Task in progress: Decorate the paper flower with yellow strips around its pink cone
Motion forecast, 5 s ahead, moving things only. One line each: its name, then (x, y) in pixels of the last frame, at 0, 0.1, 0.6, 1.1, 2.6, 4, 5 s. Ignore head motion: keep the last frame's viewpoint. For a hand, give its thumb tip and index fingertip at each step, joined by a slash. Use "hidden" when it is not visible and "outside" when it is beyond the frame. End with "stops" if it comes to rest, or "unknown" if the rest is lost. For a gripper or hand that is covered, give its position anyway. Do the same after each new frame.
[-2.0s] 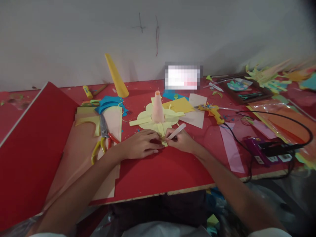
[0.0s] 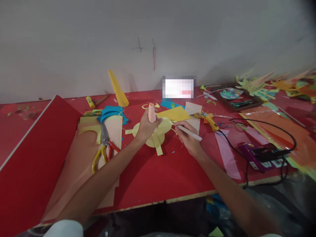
white marker pen: (189, 133) (189, 133) (188, 133) (187, 135) (171, 133) (169, 123) (169, 123)
yellow-orange marker pen: hidden hidden hidden hidden (119, 105) (166, 133) (166, 134)
left hand: (163, 119)/(157, 112) (164, 120)/(158, 113) (164, 124)/(160, 117) (156, 135)/(162, 118) (119, 109)/(120, 110) (148, 141)/(152, 142) (148, 141)/(152, 142)

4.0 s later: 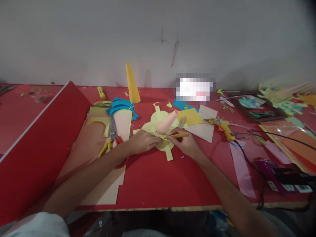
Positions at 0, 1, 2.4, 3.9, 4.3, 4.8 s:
yellow-orange marker pen: (178, 135) (178, 136) (182, 138) (190, 138) (184, 140) (182, 143)
left hand: (157, 140)/(161, 142) (157, 140)/(160, 142) (155, 144)/(162, 146) (154, 144)/(162, 146) (154, 145)/(166, 150) (154, 146)/(166, 150)
right hand: (169, 137)/(170, 138) (169, 137)/(170, 138) (173, 139)/(175, 143) (177, 139)/(179, 141) (175, 143)/(176, 144) (172, 145)/(174, 147)

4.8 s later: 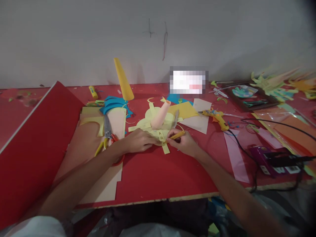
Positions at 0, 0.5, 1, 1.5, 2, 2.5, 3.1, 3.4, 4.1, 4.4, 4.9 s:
yellow-orange marker pen: (176, 136) (176, 136) (176, 137) (176, 136) (176, 137) (176, 136) (184, 131) (189, 126) (187, 128) (178, 128) (197, 122)
left hand: (150, 142)/(162, 145) (150, 142)/(161, 145) (150, 142)/(161, 145) (151, 142)/(161, 145) (151, 141)/(161, 145) (150, 142)/(161, 145) (144, 124)/(152, 122) (158, 122)/(160, 110) (160, 126)/(160, 114) (158, 127)/(157, 114) (161, 120)/(154, 107)
right hand: (167, 140)/(169, 141) (168, 141)/(170, 142) (167, 141)/(170, 142) (167, 140)/(169, 141) (167, 141)/(169, 142) (168, 141)/(170, 142) (172, 131)/(174, 134) (178, 124)/(180, 127) (180, 121)/(177, 122) (180, 127)/(178, 124) (192, 119)/(190, 119)

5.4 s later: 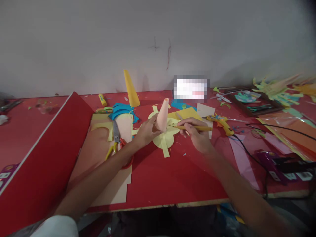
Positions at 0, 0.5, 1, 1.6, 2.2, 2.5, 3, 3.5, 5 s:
yellow-orange marker pen: (195, 128) (177, 131) (174, 134) (177, 137) (176, 137) (177, 138) (185, 138) (178, 143) (178, 143)
left hand: (163, 131)/(161, 113) (162, 134)/(161, 114) (163, 135)/(160, 114) (162, 136)/(160, 115) (164, 140)/(161, 115) (165, 140)/(161, 116) (158, 139)/(160, 140) (155, 147)/(166, 151) (156, 147)/(166, 150)
right hand: (185, 123)/(179, 126) (166, 135)/(169, 135) (164, 138)/(168, 138) (167, 141)/(170, 141) (166, 142)/(169, 141) (166, 142)/(169, 143) (173, 142)/(176, 144) (167, 148)/(170, 148) (167, 148)/(171, 149)

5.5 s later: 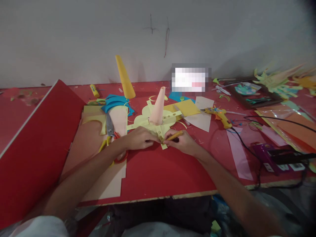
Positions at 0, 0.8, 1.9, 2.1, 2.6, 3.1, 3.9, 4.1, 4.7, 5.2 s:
yellow-orange marker pen: (173, 136) (187, 123) (208, 116) (204, 117) (173, 125) (169, 127) (171, 131) (171, 131) (173, 136) (172, 136)
left hand: (151, 140)/(161, 144) (157, 124)/(156, 107) (161, 118)/(152, 103) (152, 112)/(146, 104) (147, 131)/(155, 131) (148, 132)/(155, 132) (150, 136)/(153, 139) (149, 136)/(152, 139) (149, 140)/(158, 145) (148, 140)/(158, 145)
right hand: (163, 142)/(166, 142) (174, 121)/(176, 125) (197, 109)/(197, 115) (192, 111)/(193, 116) (163, 127)/(164, 126) (161, 130)/(162, 130) (162, 134)/(164, 135) (163, 135)/(165, 135) (163, 140)/(166, 141) (163, 141)/(166, 142)

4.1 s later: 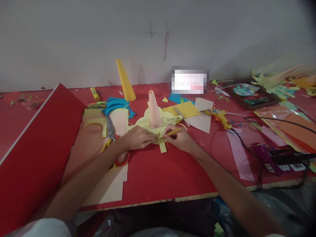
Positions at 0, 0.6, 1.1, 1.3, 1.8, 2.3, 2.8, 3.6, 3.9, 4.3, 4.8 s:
yellow paper flower with pink cone: (156, 124) (156, 124) (157, 123) (156, 124) (157, 123) (156, 124) (156, 124) (156, 124) (155, 120) (150, 119) (155, 124)
yellow-orange marker pen: (172, 133) (174, 138) (173, 138) (173, 139) (173, 138) (173, 138) (173, 137) (192, 123) (194, 120) (203, 117) (191, 120)
left hand: (150, 138)/(153, 141) (150, 142)/(160, 147) (149, 142)/(160, 147) (149, 142)/(159, 147) (149, 142)/(159, 147) (149, 142)/(159, 147) (149, 142)/(159, 147) (149, 117)/(143, 100) (155, 116)/(152, 104) (152, 110)/(140, 103) (160, 122)/(153, 114)
right hand: (164, 137)/(166, 137) (164, 142)/(167, 143) (164, 143)/(167, 144) (164, 144)/(169, 145) (163, 142)/(168, 143) (164, 143)/(167, 144) (164, 142)/(168, 143) (179, 121)/(182, 126) (181, 118)/(184, 123) (190, 113)/(193, 118) (180, 118)/(181, 123)

